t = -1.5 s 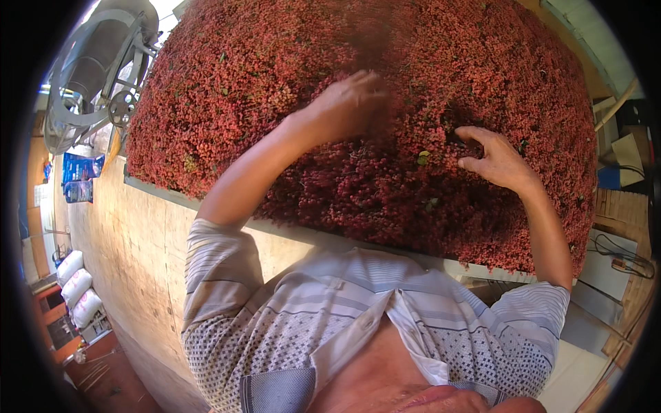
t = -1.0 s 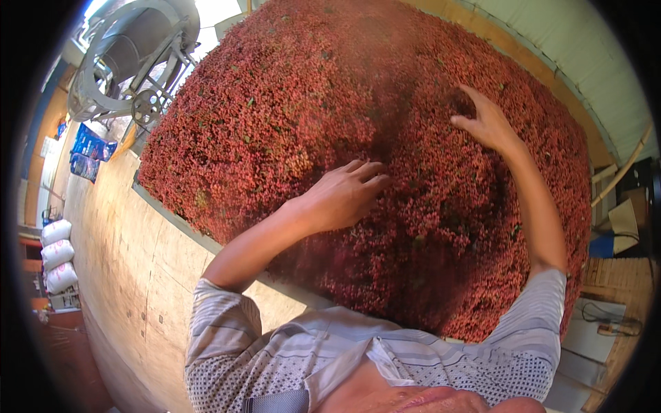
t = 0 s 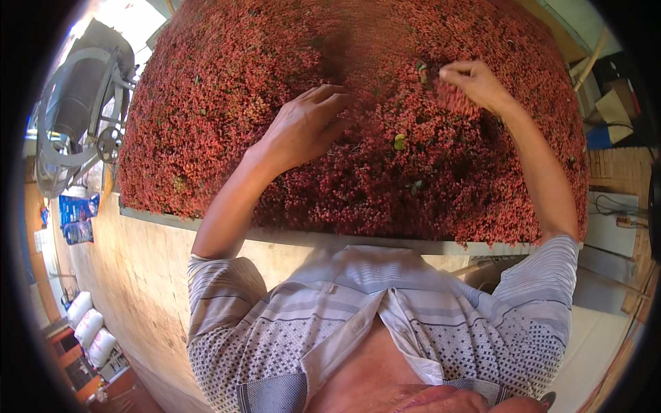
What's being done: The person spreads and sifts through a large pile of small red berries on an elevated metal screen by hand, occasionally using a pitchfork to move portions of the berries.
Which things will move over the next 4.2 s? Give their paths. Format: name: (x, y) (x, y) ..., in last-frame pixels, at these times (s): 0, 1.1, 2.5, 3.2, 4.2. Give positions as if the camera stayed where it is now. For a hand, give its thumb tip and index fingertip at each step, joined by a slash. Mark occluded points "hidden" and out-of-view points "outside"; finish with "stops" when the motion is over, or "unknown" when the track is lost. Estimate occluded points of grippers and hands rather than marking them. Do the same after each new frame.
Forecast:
pile of small red berries: (356, 114) (363, 84) (381, 133) (399, 136) (419, 140)
left hand: (345, 122)/(352, 99) (417, 182)/(432, 152) (438, 76)/(447, 53) (424, 166)/(438, 135) (472, 190)/(487, 159)
right hand: (440, 70)/(439, 67) (460, 88)/(456, 61) (478, 72)/(465, 54) (505, 174)/(499, 155) (505, 199)/(508, 169)

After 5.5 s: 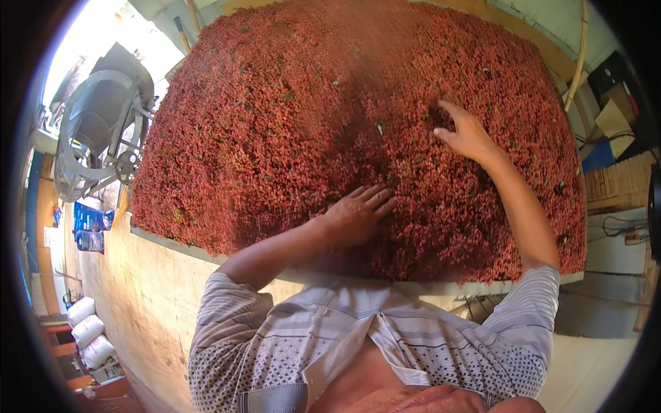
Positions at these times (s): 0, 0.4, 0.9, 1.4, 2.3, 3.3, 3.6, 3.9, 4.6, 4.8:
pile of small red berries: (356, 134) (353, 136) (366, 159) (377, 134) (373, 151) (383, 153) (391, 138) (401, 136) (409, 123) (419, 128)
left hand: (385, 230)/(394, 198) (388, 193)/(395, 148) (355, 142)/(365, 131) (356, 176)/(368, 161) (321, 169)/(324, 158) (427, 182)/(442, 155) (484, 174)/(486, 144) (467, 170)/(471, 138) (460, 178)/(462, 143) (459, 176)/(462, 142)
right hand: (437, 130)/(441, 101) (423, 85)/(422, 64) (440, 169)/(431, 146) (445, 190)/(443, 177) (511, 110)/(521, 92) (505, 198)/(503, 183) (503, 172)/(503, 154) (500, 145)/(503, 130) (519, 105)/(541, 100) (523, 116)/(539, 103)

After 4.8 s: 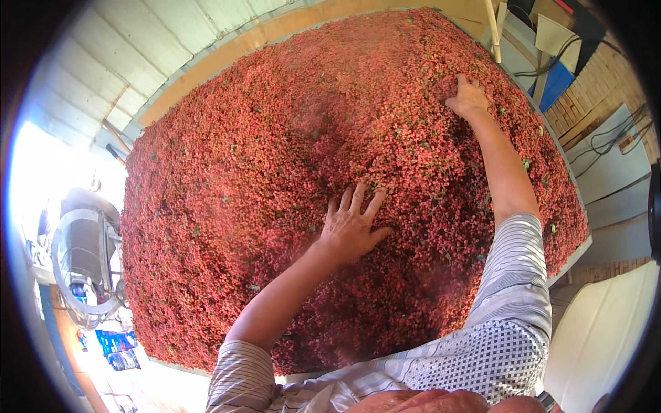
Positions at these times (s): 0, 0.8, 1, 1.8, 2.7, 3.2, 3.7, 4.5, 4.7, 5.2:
pile of small red berries: (341, 181) (345, 191) (354, 193) (358, 190) (358, 200) (358, 203) (344, 213) stops
left hand: (388, 230)/(379, 189) (386, 228)/(379, 186) (387, 228)/(381, 186) (383, 225)/(378, 183) (383, 223)/(377, 182) (384, 221)/(377, 181) (385, 224)/(383, 189) (453, 278)/(459, 250) (465, 277)/(470, 246) (480, 266)/(483, 229)
right hand: (448, 103)/(461, 75) (531, 103)/(535, 99) (558, 112)/(560, 107) (569, 197)/(572, 191) (561, 220)/(562, 203) (534, 219)/(541, 198) (505, 245)/(509, 216) (567, 291)/(570, 274) (559, 351)/(559, 343) (470, 397)/(468, 393)

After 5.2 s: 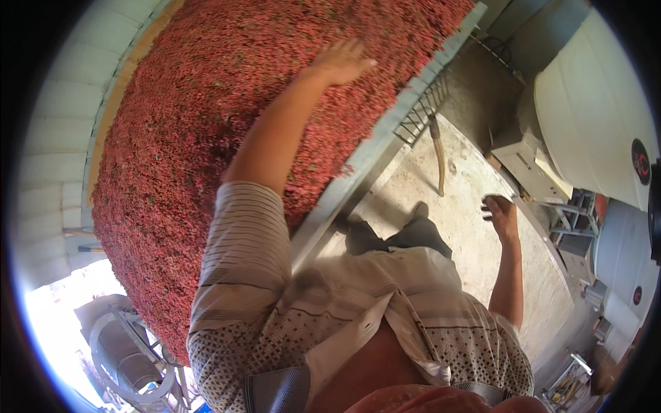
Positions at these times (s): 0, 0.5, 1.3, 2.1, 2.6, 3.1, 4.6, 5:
pile of small red berries: (238, 103) (292, 75) (287, 52) (302, 18) (308, 46) (340, 21) (292, 39) (294, 41)
left hand: (372, 62)/(357, 41) (307, 67)/(293, 64) (334, 5)/outside (338, 12)/(303, 10) (324, 26)/(298, 42) (327, 4)/(297, 13) (461, 12)/(457, 17) (460, 11)/(458, 18)
right hand: (489, 199)/(485, 198) (515, 188)/(513, 185) (514, 69)/(513, 74) outside outside outside outside outside

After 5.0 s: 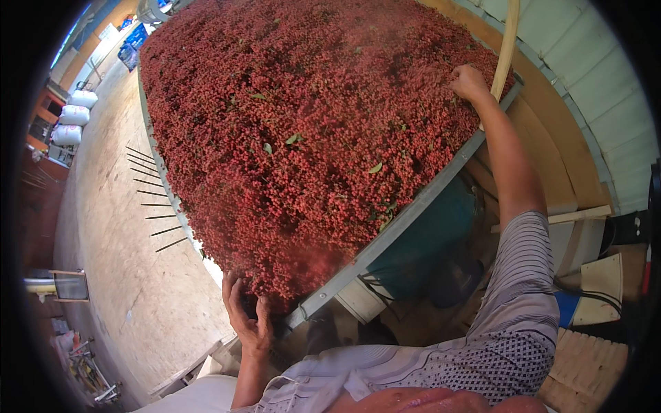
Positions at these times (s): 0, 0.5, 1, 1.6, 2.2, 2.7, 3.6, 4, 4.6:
pile of small red berries: (310, 108) (308, 117) (306, 113) (310, 131) (308, 120) (309, 124) (306, 122) (297, 128) (305, 138)
right hand: (448, 88)/(452, 84) (423, 88)/(428, 68) (448, 92)/(445, 74) (439, 59)/(436, 41) (457, 127)/(441, 97) (434, 131)/(432, 116) (370, 70)/(380, 44) (424, 112)/(411, 87) (408, 151)/(404, 131)

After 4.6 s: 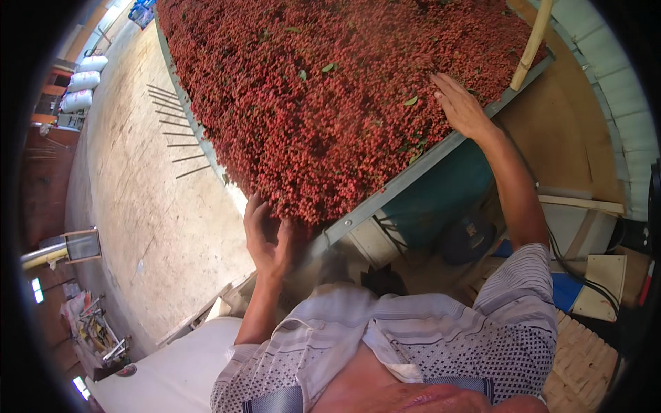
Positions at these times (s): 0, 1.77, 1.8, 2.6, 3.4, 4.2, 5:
pile of small red berries: (336, 72) (324, 92) (326, 91) (341, 83) (344, 87) (328, 60) (309, 65)
left hand: (286, 221)/(267, 204) (387, 151)/(352, 92) (388, 149)/(358, 93) (399, 163)/(405, 135) (366, 183)/(366, 175) (374, 145)/(361, 112) (302, 123)/(296, 116)
right hand: (438, 93)/(435, 75) (391, 116)/(372, 90) (393, 118)/(374, 93) (430, 138)/(417, 112) (422, 156)/(421, 150) (408, 127)/(406, 103) (340, 144)/(335, 119)

